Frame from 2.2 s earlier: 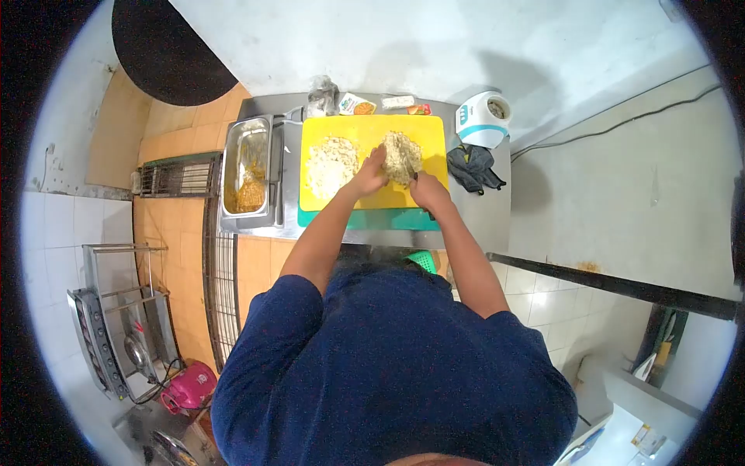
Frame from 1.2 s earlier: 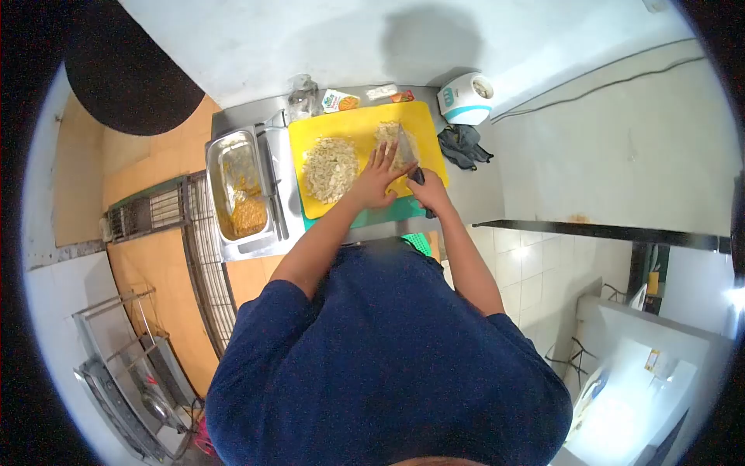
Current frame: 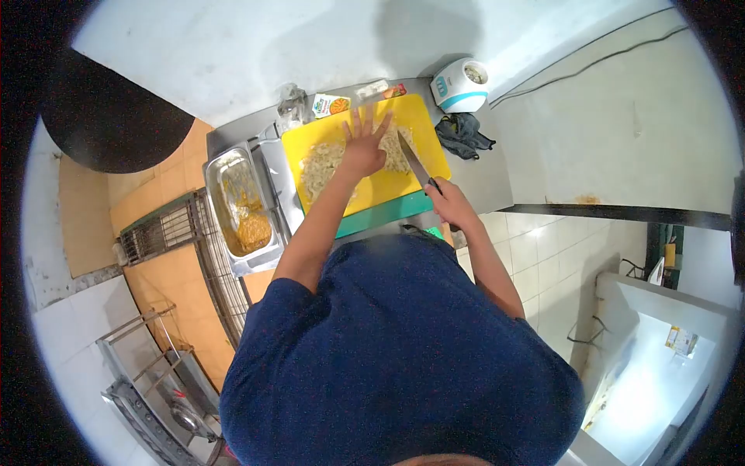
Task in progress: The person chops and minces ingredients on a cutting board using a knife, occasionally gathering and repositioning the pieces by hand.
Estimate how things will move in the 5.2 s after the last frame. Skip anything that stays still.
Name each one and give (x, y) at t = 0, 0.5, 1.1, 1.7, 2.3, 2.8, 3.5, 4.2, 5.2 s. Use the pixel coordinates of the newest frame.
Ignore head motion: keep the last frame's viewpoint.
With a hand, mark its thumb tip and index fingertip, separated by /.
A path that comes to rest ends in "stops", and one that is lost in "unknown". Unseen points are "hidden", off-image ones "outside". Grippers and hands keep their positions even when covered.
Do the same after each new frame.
black-handled kitchen knife: (420, 174) (415, 159) (428, 157) (417, 164) (424, 157) (421, 158) (398, 175) (388, 158) (386, 188)
left hand: (379, 152)/(392, 113) (390, 169)/(417, 149) (374, 149)/(379, 119) (405, 173)/(419, 157) (377, 146)/(374, 128) (335, 138)/(370, 133) (333, 169)/(339, 160) (329, 183)/(323, 170) (321, 184)/(294, 174)
right hand: (426, 187)/(432, 193) (429, 173)/(434, 161) (449, 180)/(455, 169) (432, 180)/(437, 167) (436, 179)/(446, 169) (428, 175)/(438, 162) (402, 190)/(409, 182) (396, 175)/(402, 167) (398, 205)/(405, 197)

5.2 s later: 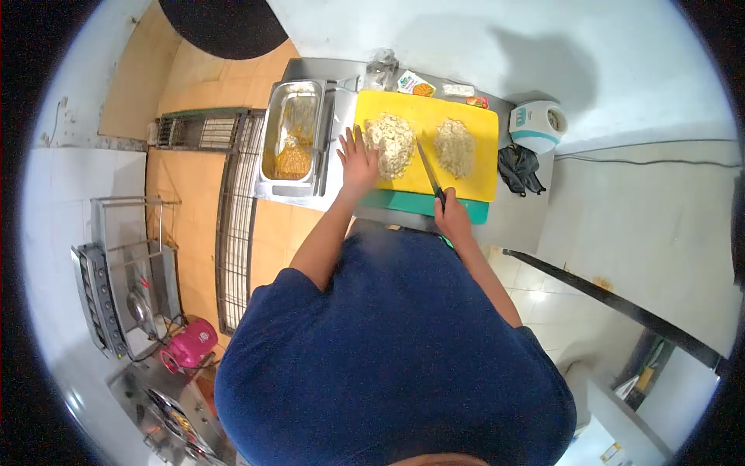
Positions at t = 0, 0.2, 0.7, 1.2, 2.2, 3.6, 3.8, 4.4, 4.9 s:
black-handled kitchen knife: (433, 181) (432, 177) (427, 166) (424, 157) (422, 150) (423, 163) (408, 163) (414, 166) (425, 172)
left hand: (377, 149)/(357, 129) (370, 153)/(354, 134) (364, 159)/(356, 139) (364, 161)/(357, 139) (366, 162)/(357, 139) (375, 169)/(355, 140) (385, 179)/(357, 139) (382, 173)/(357, 139) (392, 161)/(388, 142)
right hand: (437, 201)/(446, 197) (435, 196)/(443, 192) (429, 186)/(441, 183) (423, 176)/(432, 172) (422, 164)/(432, 164) (416, 179)/(426, 179) (402, 182)/(412, 180) (411, 184)/(421, 186) (422, 189)/(427, 193)

